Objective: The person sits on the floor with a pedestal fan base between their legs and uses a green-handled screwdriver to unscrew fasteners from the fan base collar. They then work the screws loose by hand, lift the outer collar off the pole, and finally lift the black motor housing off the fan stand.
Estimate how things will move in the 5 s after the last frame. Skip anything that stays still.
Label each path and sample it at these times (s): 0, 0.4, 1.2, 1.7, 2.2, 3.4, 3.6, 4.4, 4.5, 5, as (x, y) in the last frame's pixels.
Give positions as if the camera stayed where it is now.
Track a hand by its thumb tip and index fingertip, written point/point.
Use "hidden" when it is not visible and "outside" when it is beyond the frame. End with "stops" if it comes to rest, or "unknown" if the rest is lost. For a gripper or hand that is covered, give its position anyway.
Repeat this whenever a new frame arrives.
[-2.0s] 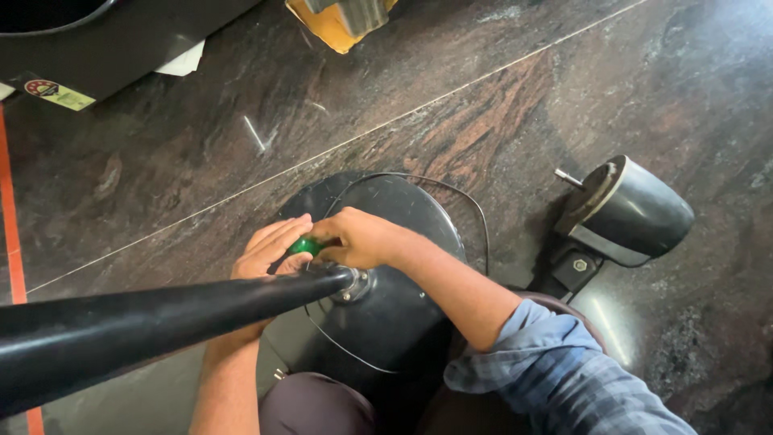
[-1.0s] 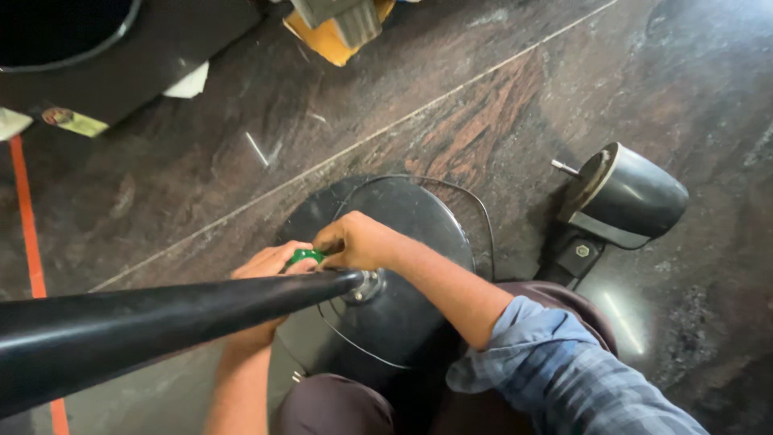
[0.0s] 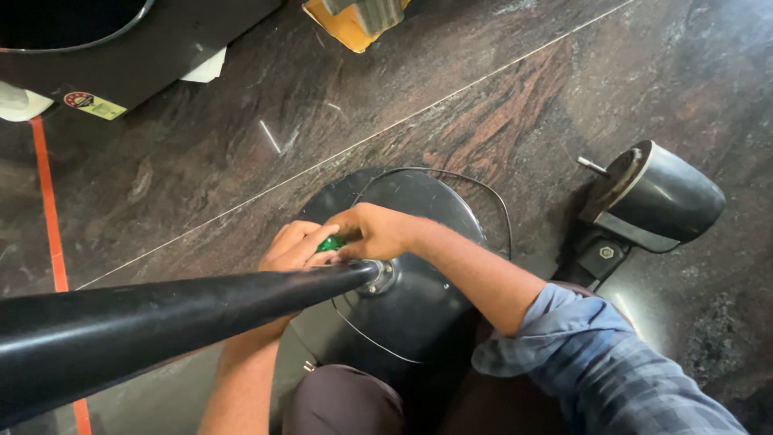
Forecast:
green-handled screwdriver: (332, 244) (329, 239) (335, 241) (335, 245) (340, 245) (403, 253) stops
left hand: (334, 259)/(334, 227) (330, 248)/(324, 222) (338, 251)/(335, 225) (335, 254)/(331, 227) (332, 254)/(337, 227) (347, 297)/(333, 270) (346, 297)/(329, 268) stops
right hand: (340, 259)/(324, 243) (346, 254)/(333, 239) (350, 254)/(335, 242) (349, 258)/(334, 236) (345, 257)/(344, 242) (387, 273)/(394, 258) (387, 272)/(398, 260) stops

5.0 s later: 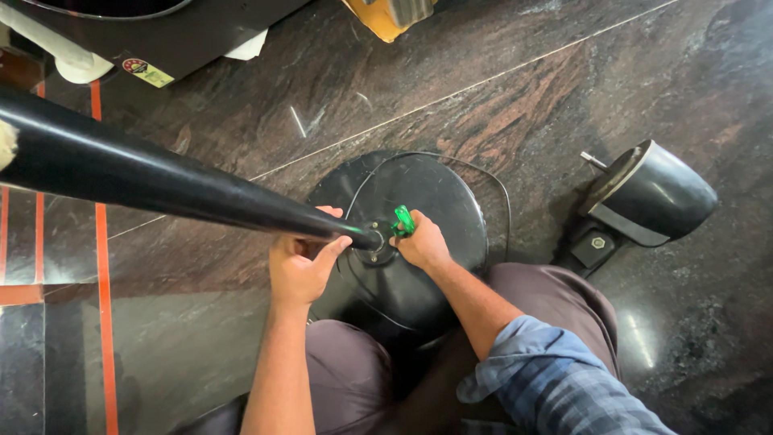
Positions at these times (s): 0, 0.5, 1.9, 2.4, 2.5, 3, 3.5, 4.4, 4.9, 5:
green-handled screwdriver: (405, 221) (405, 228) (370, 284) outside outside outside outside outside outside outside
left hand: (346, 241)/(330, 216) (346, 244)/(327, 218) (293, 340)/(272, 308) outside outside outside outside outside outside outside
right hand: (386, 238)/(403, 229) (387, 242)/(404, 231) (371, 296)/(368, 276) outside outside outside outside outside outside outside

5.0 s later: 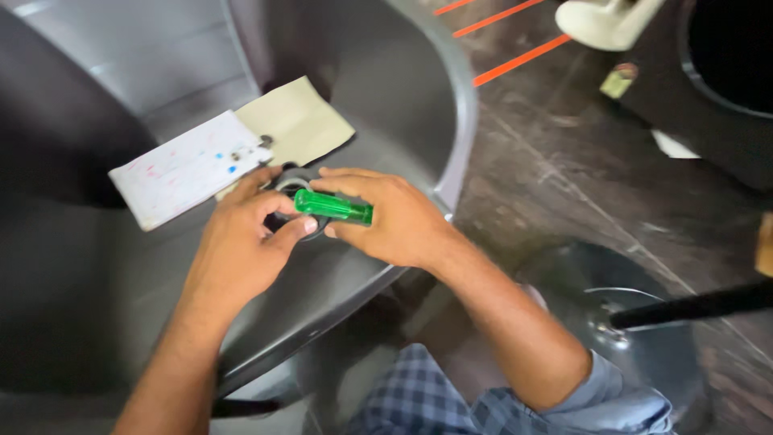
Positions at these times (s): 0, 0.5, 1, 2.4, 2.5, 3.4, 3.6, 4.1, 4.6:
green-handled screwdriver: (336, 207) (660, 183) outside outside outside outside outside outside outside
wide black collar cover ring: (298, 199) (563, 179) outside outside outside outside outside outside (721, 312)
left hand: (312, 225)/(301, 212) (615, 218)/(610, 157) outside outside outside outside outside outside (726, 297)/(754, 279)
right hand: (333, 230)/(318, 180) (603, 240)/(670, 137) outside outside outside outside outside outside outside

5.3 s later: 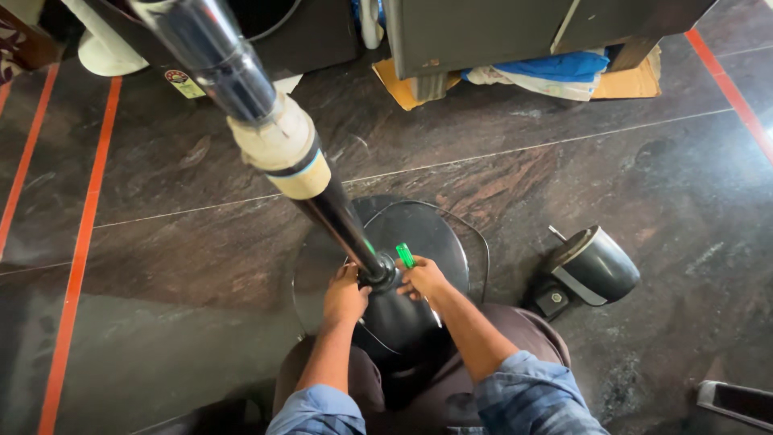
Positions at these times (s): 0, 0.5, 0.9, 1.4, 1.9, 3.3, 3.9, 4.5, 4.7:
green-handled screwdriver: (406, 257) (401, 257) (413, 260) (400, 296) (233, 419) outside outside hidden hidden
left hand: (375, 282)/(360, 255) (377, 283)/(367, 254) (384, 288)/(368, 255) (360, 315)/(338, 278) outside/(168, 418) outside outside (85, 330)/outside (171, 169)/outside
right hand: (393, 267)/(387, 257) (393, 267)/(384, 251) (402, 270)/(398, 252) (386, 304)/(382, 305) outside/(218, 425) outside outside unknown

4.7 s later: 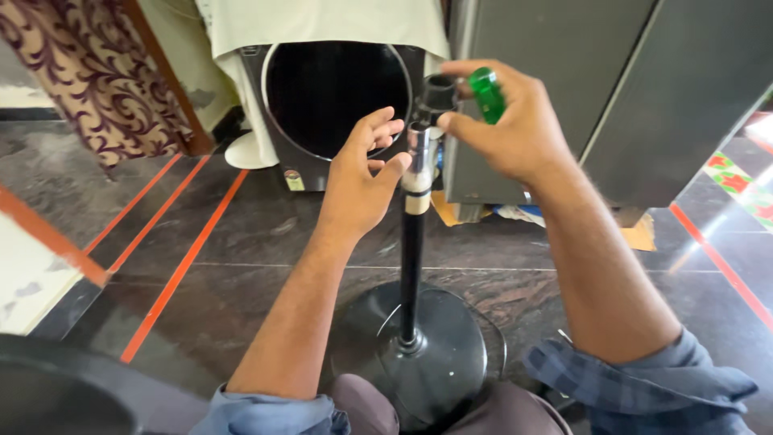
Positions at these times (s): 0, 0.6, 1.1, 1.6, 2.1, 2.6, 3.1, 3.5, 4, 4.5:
green-handled screwdriver: (488, 95) (453, 154) (450, 166) (451, 164) (460, 174) (449, 175) (466, 172) (447, 179) (464, 177) (468, 177)
small black threaded locking collar: (437, 99) (416, 166) (416, 178) (419, 175) (418, 179) (418, 177) (418, 181) (419, 179) (418, 181) (414, 182)
left hand: (404, 161)/(389, 110) (404, 197)/(401, 146) (420, 204)/(402, 159) (405, 178)/(402, 156) (412, 177)/(401, 153) (436, 184)/(409, 155) (414, 181)/(413, 164) (434, 189)/(409, 156) (408, 179)/(406, 154) (390, 183)/(389, 172)
right hand: (442, 125)/(444, 72) (426, 183)/(417, 140) (422, 192)/(415, 154) (419, 196)/(432, 170) (428, 194)/(428, 159) (418, 201)/(428, 167) (428, 194)/(429, 160) (417, 198)/(423, 166) (424, 195)/(440, 180) (434, 187)/(434, 160)

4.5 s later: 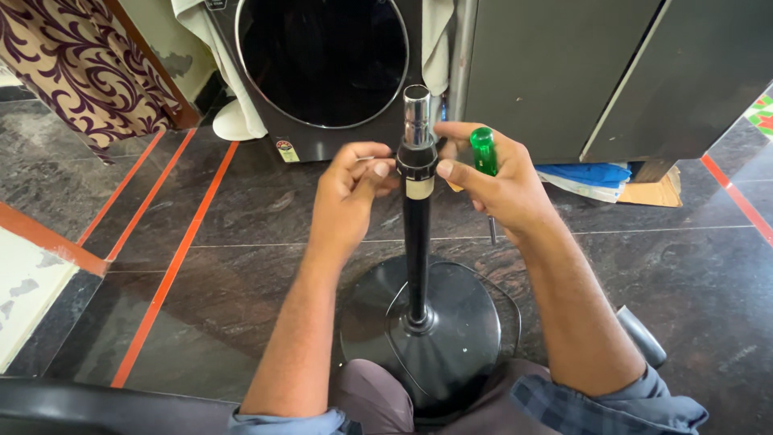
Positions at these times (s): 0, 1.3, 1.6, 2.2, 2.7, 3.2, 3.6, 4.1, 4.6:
green-handled screwdriver: (484, 152) (480, 155) (469, 153) (467, 147) (468, 161) (458, 159) (452, 172) (452, 170) (450, 160)
left hand: (389, 164)/(387, 148) (434, 205)/(406, 164) (433, 204)/(416, 174) (435, 204)/(416, 176) (433, 204)/(415, 176) (435, 206)/(414, 176) (432, 202)/(414, 174) stops
right hand: (443, 168)/(441, 132) (443, 175)/(439, 134) (414, 183)/(429, 140) (421, 173)/(414, 137) (417, 173)/(430, 132) (418, 181)/(413, 147) (410, 174)/(425, 133) (410, 183)/(430, 135) (417, 179)/(418, 132)

